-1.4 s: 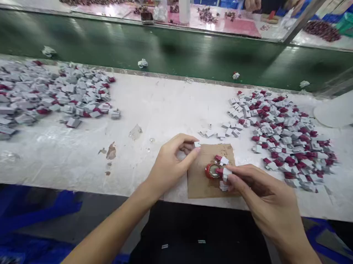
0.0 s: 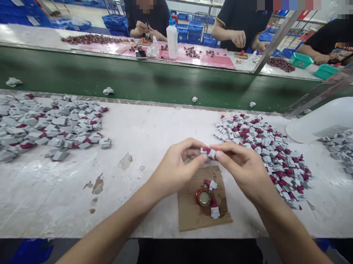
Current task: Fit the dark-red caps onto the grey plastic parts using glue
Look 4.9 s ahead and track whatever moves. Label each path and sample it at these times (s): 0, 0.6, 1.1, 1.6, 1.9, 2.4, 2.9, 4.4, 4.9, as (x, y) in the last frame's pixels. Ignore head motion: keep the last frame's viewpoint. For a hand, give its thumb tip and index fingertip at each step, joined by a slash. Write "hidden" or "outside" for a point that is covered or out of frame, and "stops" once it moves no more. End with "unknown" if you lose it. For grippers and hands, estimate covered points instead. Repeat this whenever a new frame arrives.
grey part with dark-red cap: hidden (173, 86) (168, 83) (160, 84) stops
grey part with dark-red cap: (195, 99) (193, 94) (234, 100) (260, 142) (252, 174) (245, 184) (243, 192) (217, 206) (212, 206)
small grey plastic piece: hidden hidden hidden hidden hidden (203, 140) (204, 143) (173, 177) (177, 180)
left hand: (209, 154)/(209, 150) (174, 98)/(174, 98) (172, 106)/(172, 99) (205, 126)/(208, 124) (214, 134)/(213, 136) (199, 138)/(203, 141) (205, 143)/(203, 141) (173, 180)/(174, 175) (174, 191)/(182, 191)
right hand: (214, 149)/(209, 145) (189, 97)/(193, 94) (229, 102)/(232, 101) (253, 148)/(250, 148) (246, 176)/(238, 176) (241, 190)/(236, 194) (242, 191)/(236, 189) (225, 203)/(221, 203) (221, 203)/(217, 205)

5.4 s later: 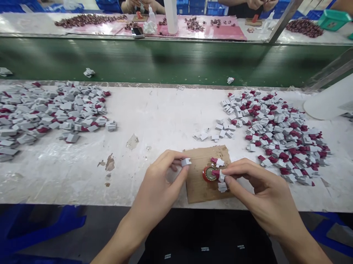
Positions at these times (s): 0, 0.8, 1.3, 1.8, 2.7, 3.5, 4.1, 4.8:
grey part with dark-red cap: (219, 175) (237, 150) (213, 126) (173, 69) (75, 49) stops
small grey plastic piece: (186, 161) (223, 148) (208, 132) hidden hidden hidden hidden hidden
grey part with dark-red cap: (230, 81) (230, 81) (230, 81) (192, 79) (254, 132) (253, 158) (220, 171) (219, 170)
small grey plastic piece: hidden hidden hidden hidden hidden (206, 108) (188, 128) (201, 136)
left hand: (188, 165)/(191, 161) (231, 153)/(228, 147) (214, 137)/(216, 133) (177, 81)/(177, 80) (217, 103)/(219, 105) (207, 112)/(208, 110) (187, 131)/(193, 128) (202, 140)/(208, 136)
right hand: (227, 174)/(223, 175) (239, 149)/(239, 149) (217, 135)/(218, 133) (188, 76)/(190, 75) (251, 139)/(250, 137) (251, 167)/(244, 167) (227, 179)/(218, 176) (224, 177)/(214, 177)

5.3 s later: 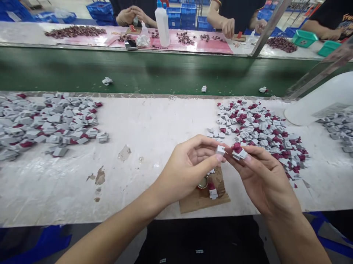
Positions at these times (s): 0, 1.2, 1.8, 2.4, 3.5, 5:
grey part with dark-red cap: (239, 152) (162, 77) (67, 61) stops
grey part with dark-red cap: (204, 89) (181, 85) (224, 129) (226, 177) (212, 179) (167, 103)
small grey plastic piece: hidden hidden hidden (188, 131) (195, 144) hidden
left hand: (227, 156)/(223, 147) (166, 90)/(165, 89) (195, 120)/(199, 115) (187, 131)/(192, 130) (197, 149)/(198, 143) (173, 109)/(172, 107)
right hand: (244, 154)/(245, 149) (175, 84)/(179, 82) (232, 144)/(226, 142) (223, 186)/(218, 183) (218, 177)/(214, 177) (185, 93)/(180, 85)

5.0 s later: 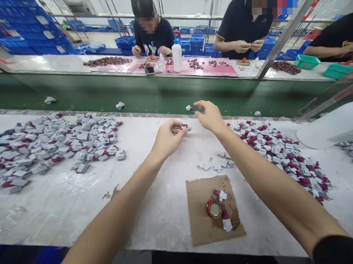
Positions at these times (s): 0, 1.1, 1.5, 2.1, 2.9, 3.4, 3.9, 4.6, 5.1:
grey part with dark-red cap: (185, 128) (180, 104) stops
grey part with dark-red cap: (189, 108) (252, 155) (261, 182) (255, 196) (232, 213) (231, 211) (260, 190) (267, 192) (269, 193)
small grey plastic piece: hidden hidden hidden (187, 156) (208, 177) (210, 174) (230, 174) (227, 170) (231, 172)
left hand: (187, 129)/(186, 127) (216, 130)/(223, 128) (223, 135)/(224, 136) (191, 158)/(191, 154) (210, 181)/(210, 177) (211, 178)/(211, 173) (238, 180)/(235, 172) (234, 176)/(233, 168) (237, 176)/(235, 174)
right hand: (197, 113)/(193, 106) (252, 155)/(248, 154) (258, 185)/(254, 182) (252, 202)/(247, 194) (233, 213)/(224, 213) (232, 211)/(221, 214) (256, 181)/(253, 176) (255, 180)/(253, 176) (252, 180)/(250, 175)

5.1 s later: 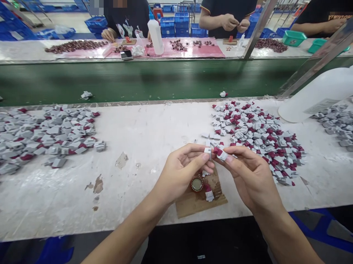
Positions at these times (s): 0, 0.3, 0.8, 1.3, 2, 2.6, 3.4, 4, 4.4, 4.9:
grey part with dark-red cap: (220, 153) (218, 154) (208, 141) (173, 90) (73, 88) stops
small grey plastic piece: (208, 150) (209, 152) (203, 143) hidden hidden hidden hidden hidden hidden hidden
grey part with dark-red cap: (223, 94) (223, 94) (223, 94) (198, 93) (230, 165) (237, 172) (197, 185) (197, 172) (203, 160) (192, 148)
small grey plastic piece: hidden hidden hidden hidden (192, 147) (193, 138) (167, 162) (192, 156) (208, 158) (203, 156)
left hand: (213, 152)/(213, 152) (215, 155)/(214, 154) (208, 145)/(209, 145) (173, 95)/(174, 94) (195, 146)/(199, 143) (196, 140)/(194, 137) (166, 164)/(169, 162) (195, 161)/(194, 156) (214, 162)/(214, 157) (208, 161)/(211, 157)
right hand: (227, 154)/(226, 151) (223, 156)/(221, 153) (209, 147)/(208, 145) (193, 89)/(195, 87) (232, 175)/(230, 171) (238, 181)/(233, 172) (213, 189)/(208, 192) (218, 171)/(217, 170) (223, 157)/(225, 158) (210, 157)/(211, 157)

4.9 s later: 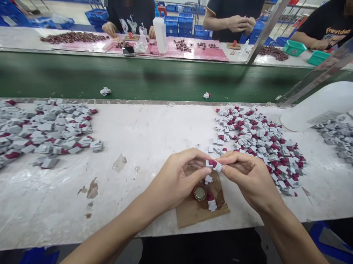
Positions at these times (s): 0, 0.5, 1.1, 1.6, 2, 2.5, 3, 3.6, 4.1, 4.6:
grey part with dark-red cap: (216, 166) (171, 90) (149, 91) stops
grey part with dark-red cap: (207, 95) (197, 94) (225, 137) (236, 178) (219, 197) (207, 201) (209, 199) (231, 163) (226, 157) (212, 152)
small grey plastic piece: hidden hidden hidden hidden hidden hidden hidden (196, 142) (211, 152) (205, 151)
left hand: (214, 169)/(217, 165) (174, 100)/(173, 99) (206, 135)/(209, 132) (214, 139)/(216, 139) (211, 136)/(216, 136) (214, 140)/(218, 138) (191, 132)/(193, 135) (202, 147)/(201, 142) (218, 159)/(219, 152) (212, 156)/(213, 152)
right hand: (216, 165)/(217, 165) (199, 94)/(199, 93) (228, 146)/(229, 145) (238, 190)/(229, 189) (225, 201)/(219, 203) (216, 199)/(206, 201) (216, 199)/(206, 203) (232, 162)/(229, 157) (229, 155)/(227, 152) (214, 153)/(211, 150)

